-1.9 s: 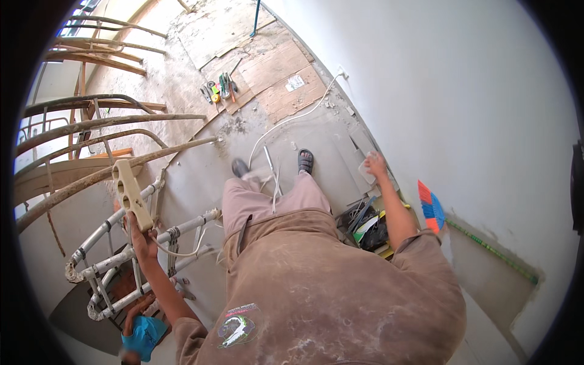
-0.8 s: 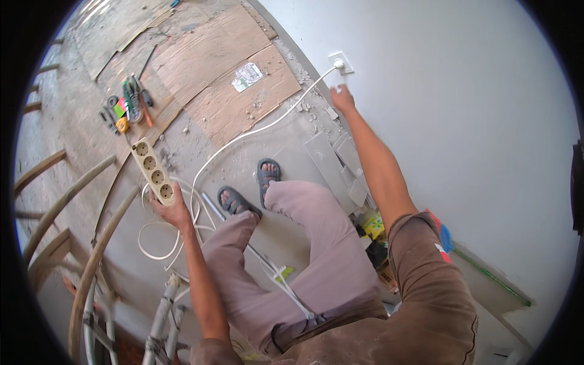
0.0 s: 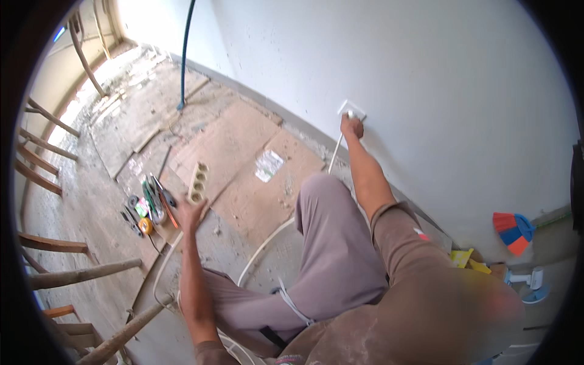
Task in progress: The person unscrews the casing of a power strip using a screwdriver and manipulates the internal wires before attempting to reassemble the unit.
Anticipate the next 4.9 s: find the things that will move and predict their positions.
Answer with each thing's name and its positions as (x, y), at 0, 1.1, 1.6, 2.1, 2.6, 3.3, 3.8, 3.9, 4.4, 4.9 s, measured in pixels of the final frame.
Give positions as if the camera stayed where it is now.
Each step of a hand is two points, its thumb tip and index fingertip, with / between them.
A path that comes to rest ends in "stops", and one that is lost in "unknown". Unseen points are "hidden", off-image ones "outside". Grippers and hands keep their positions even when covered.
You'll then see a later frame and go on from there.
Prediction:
white plug with cord: (350, 114) (213, 198) (223, 191) (230, 177) (329, 112) (292, 118) (323, 108) (319, 105) (296, 100) (316, 83)
left hand: (206, 200)/(189, 194) (210, 197)/(216, 191) (228, 186)/(222, 187) (242, 183)/(229, 177) (323, 244)/(319, 237) (326, 208)/(329, 213) (265, 191)/(259, 194) (262, 196)/(258, 196) (222, 194)/(223, 191) (257, 200)/(254, 206)
right hand: (344, 112)/(351, 120) (240, 202)/(243, 199) (247, 190)/(254, 194) (244, 178)/(241, 162) (333, 106)/(330, 119) (301, 112)/(291, 122) (329, 102)/(317, 108) (327, 102)/(314, 108) (286, 96)/(272, 106) (315, 83)/(309, 87)

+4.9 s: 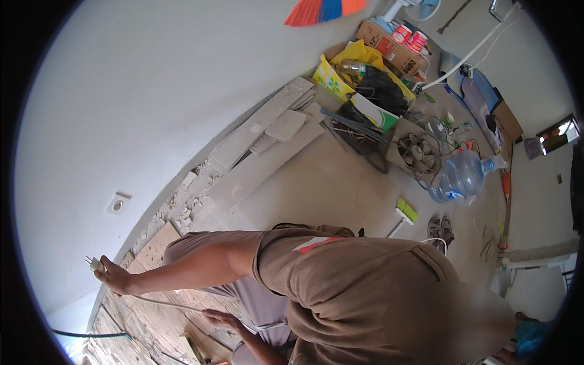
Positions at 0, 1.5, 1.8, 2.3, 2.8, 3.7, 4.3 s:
white plug with cord: (96, 265) (125, 199) (127, 194) (127, 183) (124, 186) (124, 168) (120, 214)
left hand: (204, 313)/(210, 310) (200, 285)/(200, 283) (204, 280)/(203, 278) (200, 278)/(198, 276) (198, 279)/(197, 277) (210, 267)/(208, 265) (195, 328)/(197, 325)
right hand: (97, 269)/(100, 268) (124, 196)/(128, 209) (126, 194)/(130, 205) (125, 181)/(128, 194) (122, 180)/(123, 198) (125, 171)/(123, 180) (120, 221)/(126, 221)

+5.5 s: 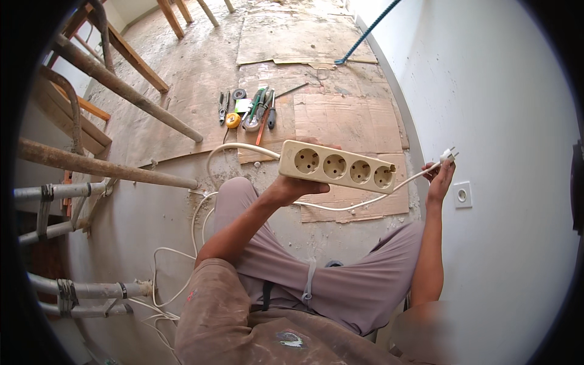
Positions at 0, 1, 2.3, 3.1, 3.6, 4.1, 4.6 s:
cream four-socket power strip: (337, 167) (328, 167) (345, 172) (333, 155) (334, 152) (317, 154) (294, 138)
white plug with cord: (448, 156) (437, 144) (380, 170) (372, 164) (361, 154) (347, 154) (384, 130)
left hand: (328, 185)/(323, 146) (316, 191)/(313, 145) (312, 173)/(315, 167) (276, 141)/(293, 143) (301, 150)/(302, 143) (297, 153)/(290, 141) (258, 130)/(269, 123)
right hand: (448, 160)/(442, 156) (433, 148)/(431, 146) (353, 186)/(359, 158) (353, 173)/(362, 149) (349, 176)/(356, 158) (337, 181)/(342, 159) (373, 127)/(382, 126)

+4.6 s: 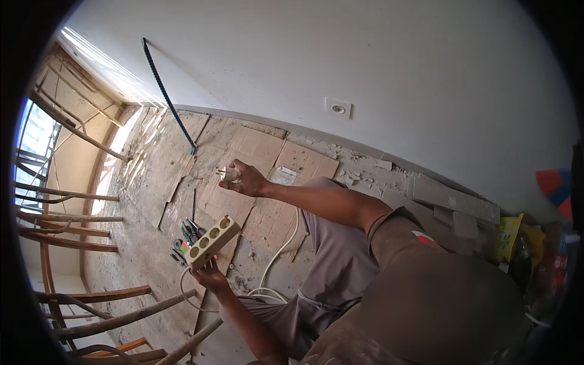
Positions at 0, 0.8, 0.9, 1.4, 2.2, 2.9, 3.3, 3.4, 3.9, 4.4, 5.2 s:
cream four-socket power strip: (212, 240) (211, 242) (211, 242) (215, 241) (222, 234) (233, 232) (233, 226) (235, 230) (231, 222) (212, 217) (208, 241)
white plug with cord: (229, 174) (241, 182) (238, 182) (239, 165) (261, 146) (254, 152) (253, 151) (260, 157) (259, 135) (257, 140) (156, 156)
left hand: (189, 266)/(191, 253) (187, 267)/(186, 257) (187, 266)/(188, 256) (190, 262)/(191, 254) (198, 243)/(201, 240) (219, 232)/(213, 234) (220, 220)/(214, 224) (220, 219)/(214, 223) (215, 219)/(208, 222) (211, 215)/(207, 227) (185, 255)/(194, 244)
right hand: (219, 186)/(228, 172) (235, 198)/(238, 191) (234, 197)/(236, 194) (231, 176)/(240, 174) (263, 167)/(266, 151) (264, 173)/(264, 155) (266, 166)/(264, 150) (266, 165)/(266, 150) (265, 153)/(265, 139) (266, 160)/(264, 141) (182, 169)/(168, 159)

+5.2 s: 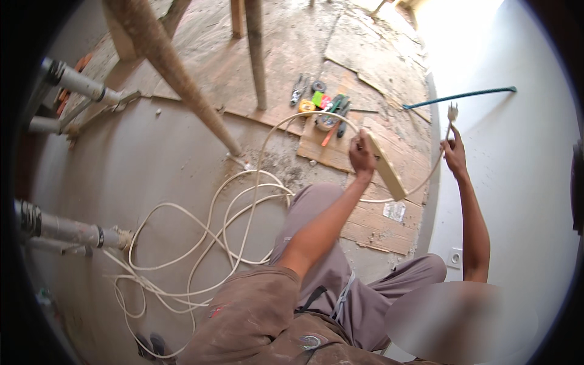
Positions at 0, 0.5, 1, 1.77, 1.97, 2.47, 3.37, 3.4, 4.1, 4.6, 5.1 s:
cream four-socket power strip: (383, 164) (349, 167) (312, 191) (308, 181) (324, 171) (315, 177) (307, 177) (314, 178) (322, 181) (321, 182) (314, 186)
white plug with cord: (453, 112) (430, 124) (388, 121) stops
black-handled screwdriver: (343, 125) (343, 125) (343, 125) (385, 117) (406, 143) (426, 176) (410, 146) (414, 150) (384, 153) (382, 154) (371, 157)
left hand: (362, 130)/(367, 138) (319, 128)/(339, 135) (274, 144)/(303, 147) (277, 137)/(307, 146) (302, 124)/(326, 138) (313, 132)/(322, 141) (294, 133)/(303, 136) (300, 133)/(314, 142) (307, 135)/(327, 150) (307, 135)/(326, 151) (300, 143)/(315, 158)
right hand: (444, 142)/(449, 125) (423, 147)/(430, 132) (356, 138)/(351, 123) (389, 126)/(392, 117) (416, 158)/(418, 149) (417, 180)/(418, 174) (404, 147)/(408, 144) (410, 153)/(414, 149) (381, 162)/(389, 153) (383, 160)/(391, 152) (373, 160)/(377, 159)

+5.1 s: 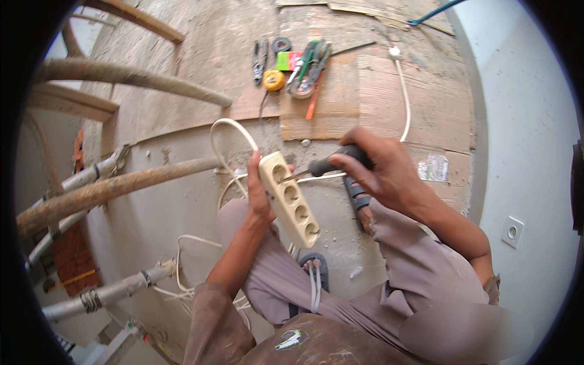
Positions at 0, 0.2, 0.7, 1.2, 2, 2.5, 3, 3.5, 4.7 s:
cream four-socket power strip: (289, 199) (294, 209) (292, 202) (293, 207) (330, 181) (316, 160) (312, 178) (314, 191) (325, 151)
black-handled screwdriver: (324, 167) (323, 175) (327, 166) (326, 176) (350, 142) (301, 153) (322, 126) (339, 156) (350, 153)
left hand: (253, 154)/(283, 160) (260, 158)/(288, 168) (258, 153)/(287, 163) (262, 156)/(291, 165) (285, 133)/(313, 130) (266, 124)/(298, 116) (261, 139)/(290, 125) (275, 139)/(308, 142) (269, 136)/(308, 118)
right hand: (338, 164)/(351, 153) (342, 188)/(337, 175) (346, 174)/(346, 156) (352, 176)/(351, 159) (367, 129)/(373, 113) (308, 137)/(303, 117) (333, 116)/(322, 87) (374, 160)/(364, 141) (324, 172)/(339, 139)

